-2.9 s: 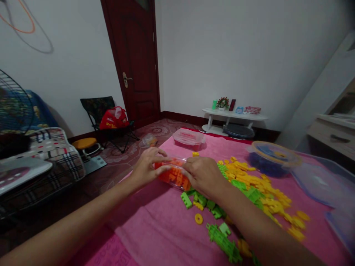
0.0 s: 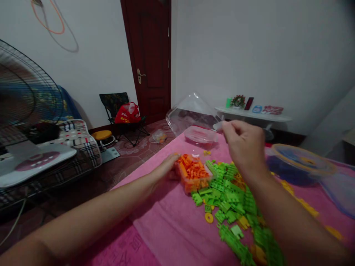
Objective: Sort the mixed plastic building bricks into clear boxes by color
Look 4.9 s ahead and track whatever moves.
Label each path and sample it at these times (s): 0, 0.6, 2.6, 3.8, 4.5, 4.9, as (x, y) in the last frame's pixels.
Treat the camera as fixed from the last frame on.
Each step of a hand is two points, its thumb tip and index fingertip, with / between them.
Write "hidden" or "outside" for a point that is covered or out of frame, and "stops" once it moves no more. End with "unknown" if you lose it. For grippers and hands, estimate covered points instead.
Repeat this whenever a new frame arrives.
clear rectangular box with white labels: (194, 175) (186, 167) (271, 182) (308, 166) (150, 184) (145, 197)
plain clear rectangular lid: (194, 118) (159, 167) (150, 198) stops
bunch of orange bricks: (194, 173) (186, 162) (254, 181) (253, 187) stops
left hand: (179, 153)/(185, 161) (150, 164)/(153, 156) (253, 154)/(250, 159) (267, 178)/(273, 172) (143, 137)/(152, 148) unknown
right hand: (222, 125)/(217, 133) (183, 172)/(182, 171) (306, 209)/(324, 204) outside (178, 215)/(164, 222) (187, 177)/(179, 184)

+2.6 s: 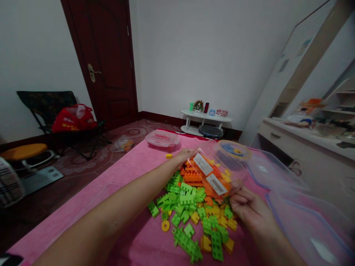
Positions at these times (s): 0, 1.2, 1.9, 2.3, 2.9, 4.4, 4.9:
clear rectangular box with white labels: (214, 174) (230, 157) (86, 211) (83, 230) (201, 144) (198, 146) (198, 146)
bunch of orange bricks: (202, 176) (198, 187) stops
pink-rimmed clip lid: (163, 137) (163, 137) (163, 137) (163, 137) (163, 137) (150, 153) (150, 153)
clear rectangular clip box: (163, 144) (163, 144) (163, 144) (163, 144) (163, 144) (149, 160) (149, 160)
bunch of red bricks: (163, 144) (163, 144) (163, 144) (163, 144) (163, 144) (149, 160) (149, 159)
left hand: (202, 153)/(201, 157) (208, 173)/(213, 166) (80, 151)/(99, 161) unknown
right hand: (234, 190)/(242, 184) (253, 179)/(260, 173) (110, 245)/(85, 264) (134, 190)/(121, 203) (212, 144)/(209, 145) unknown

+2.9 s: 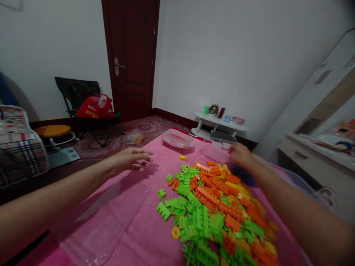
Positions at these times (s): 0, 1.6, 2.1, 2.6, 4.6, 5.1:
pink-rimmed clip lid: (179, 138) (164, 152) (165, 151) (167, 141) outside outside
clear rectangular clip box: (178, 145) (163, 159) (163, 159) (162, 160) (203, 153) (239, 172)
bunch of red bricks: (178, 145) (163, 158) (163, 158) (162, 160) (204, 151) (246, 176)
left hand: (150, 155)/(152, 154) (155, 143)/(151, 145) (153, 145)/(148, 141) (149, 133)/(145, 132) (189, 160)/(194, 152) (220, 172)/(225, 154)

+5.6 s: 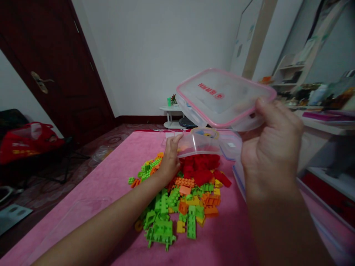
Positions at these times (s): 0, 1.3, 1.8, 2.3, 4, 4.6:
plain clear rectangular lid: (78, 219) hidden hidden hidden outside (84, 217)
pink-rimmed clip lid: (224, 96) (189, 114) (188, 120) (184, 123) (90, 205) (82, 204)
clear rectangular clip box: (197, 146) hidden hidden (148, 142) stops
right hand: (256, 102)/(261, 107) (203, 117)/(204, 115) (200, 120)/(202, 117) (194, 124)/(196, 121) (74, 240)/(64, 241) outside

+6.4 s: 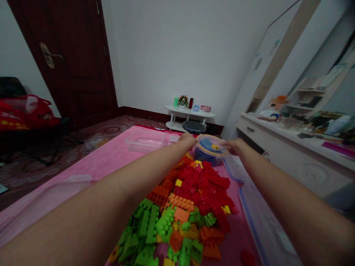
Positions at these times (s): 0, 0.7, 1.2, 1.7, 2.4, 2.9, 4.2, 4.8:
plain clear rectangular lid: (42, 203) (42, 203) (42, 203) (42, 203) (42, 203) hidden (41, 195) (4, 225)
pink-rimmed clip lid: (47, 202) (47, 202) (47, 202) (47, 202) (47, 202) hidden (38, 196) (7, 227)
round yellow-rimmed lid: (211, 144) (211, 145) (211, 145) (210, 135) (204, 128) (204, 117) hidden outside
bunch of blue bricks: (208, 155) (208, 155) (208, 155) (208, 155) (206, 148) (205, 148) (206, 151) (206, 151)
left hand: (199, 142)/(193, 142) (199, 145)/(198, 144) (198, 146)/(197, 145) (203, 129)/(197, 133) (193, 131)/(198, 128) (188, 118)/(192, 113) unknown
right hand: (218, 143)/(223, 143) (217, 154)/(219, 156) unknown

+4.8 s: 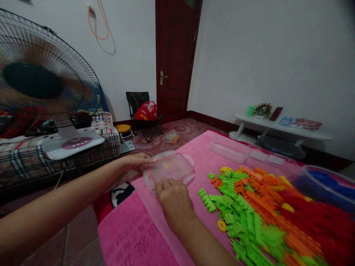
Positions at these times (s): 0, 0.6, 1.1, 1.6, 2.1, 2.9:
plain clear rectangular lid: (170, 170) (169, 172) (170, 169) (177, 171) (165, 180) (170, 186)
pink-rimmed clip lid: (170, 171) (169, 174) (170, 172) (177, 173) (165, 181) (172, 188)
round yellow-rimmed lid: (165, 166) (164, 166) (165, 162) (149, 166) (155, 159) (172, 178)
left hand: (156, 159)/(152, 167) (160, 162)/(154, 169) (157, 163)/(153, 162) (141, 157)/(141, 160) (143, 164)/(145, 159) (204, 151)/(205, 147)
right hand: (161, 193)/(157, 190) (165, 193)/(167, 178) (186, 173)/(194, 165) (195, 172)/(202, 171) (186, 173)/(186, 174) (215, 231)/(201, 220)

